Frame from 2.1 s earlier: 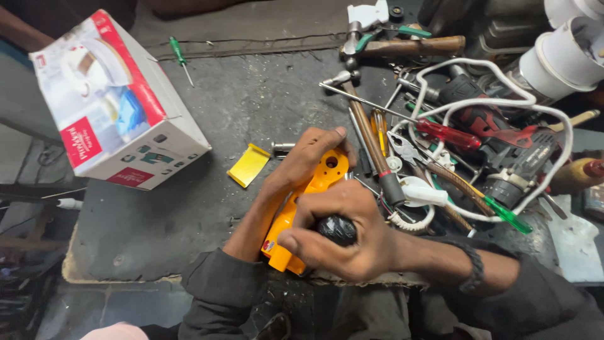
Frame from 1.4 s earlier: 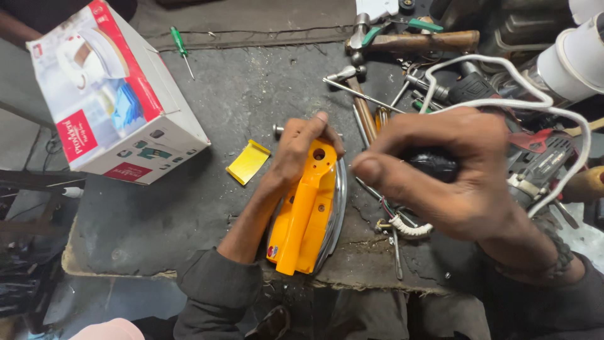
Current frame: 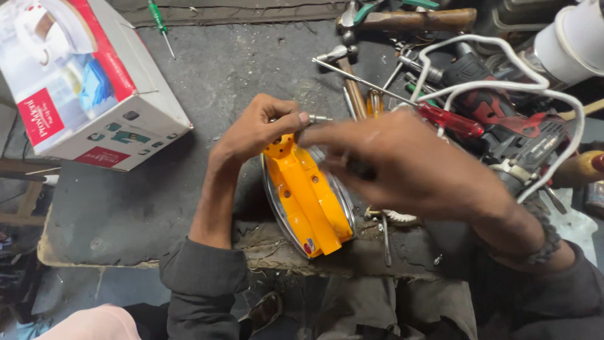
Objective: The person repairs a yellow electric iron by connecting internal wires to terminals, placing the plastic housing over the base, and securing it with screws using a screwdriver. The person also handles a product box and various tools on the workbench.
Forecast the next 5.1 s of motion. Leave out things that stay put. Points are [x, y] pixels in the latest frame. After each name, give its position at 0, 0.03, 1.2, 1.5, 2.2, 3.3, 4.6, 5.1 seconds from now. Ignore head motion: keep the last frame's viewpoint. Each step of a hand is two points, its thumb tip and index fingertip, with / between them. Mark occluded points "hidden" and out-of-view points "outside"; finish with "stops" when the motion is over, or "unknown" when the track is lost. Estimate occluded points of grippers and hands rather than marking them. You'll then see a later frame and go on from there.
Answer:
red screwdriver with black-taped end: [357, 165] [371, 153] [380, 69] [366, 108] [333, 110] [306, 78] stops
short black rod tool: [358, 139] [358, 139] [358, 139] [358, 139] hidden [325, 116] [273, 138] [271, 138]
left hand: [305, 118]/[298, 139] [304, 117]/[297, 138] [279, 79]/[283, 84] [286, 76]/[292, 104] [304, 95]/[305, 126] [276, 65]/[298, 94] stops
right hand: [333, 170]/[309, 143] [336, 156]/[320, 130] [421, 14]/[421, 15] [366, 122]/[364, 106] [366, 156]/[365, 141] [337, 99]/[322, 99] [293, 139]/[279, 131] [292, 127]/[271, 124]

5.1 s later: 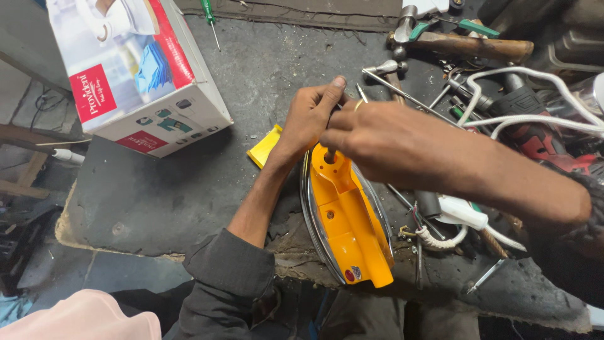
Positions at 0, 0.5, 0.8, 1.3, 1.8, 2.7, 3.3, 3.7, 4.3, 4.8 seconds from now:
small white round plastic knob: [441, 175] [441, 175] [441, 175] [441, 175] [441, 175] [412, 107] [369, 102] [358, 136] [334, 152] [333, 154]
left hand: [340, 80]/[351, 107] [343, 81]/[351, 109] [343, 82]/[350, 109] [345, 85]/[351, 110] [338, 64]/[343, 90] [360, 103]/[365, 98] [352, 116]/[366, 102] [331, 81]/[350, 91] [348, 90]/[357, 96] [352, 99]/[361, 100]
right hand: [354, 145]/[332, 139] [351, 153]/[333, 151] [350, 164]/[335, 156] [402, 172]/[375, 152] [456, 179]/[455, 156] [415, 118]/[422, 101] [372, 125]/[372, 107] [372, 134]/[358, 120] [339, 143]/[329, 137] [343, 162]/[332, 149]

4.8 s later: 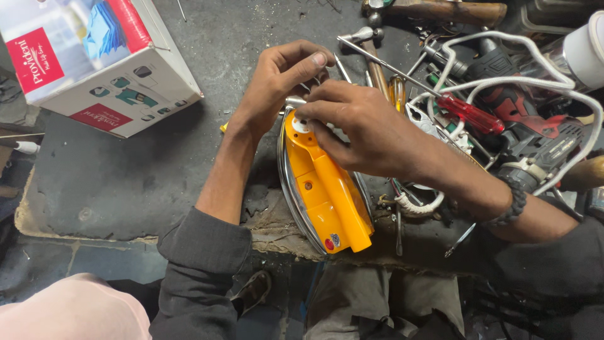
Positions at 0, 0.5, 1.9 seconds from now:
right hand: [313, 131]/[300, 117] [314, 125]/[310, 122] [325, 116]/[302, 117]

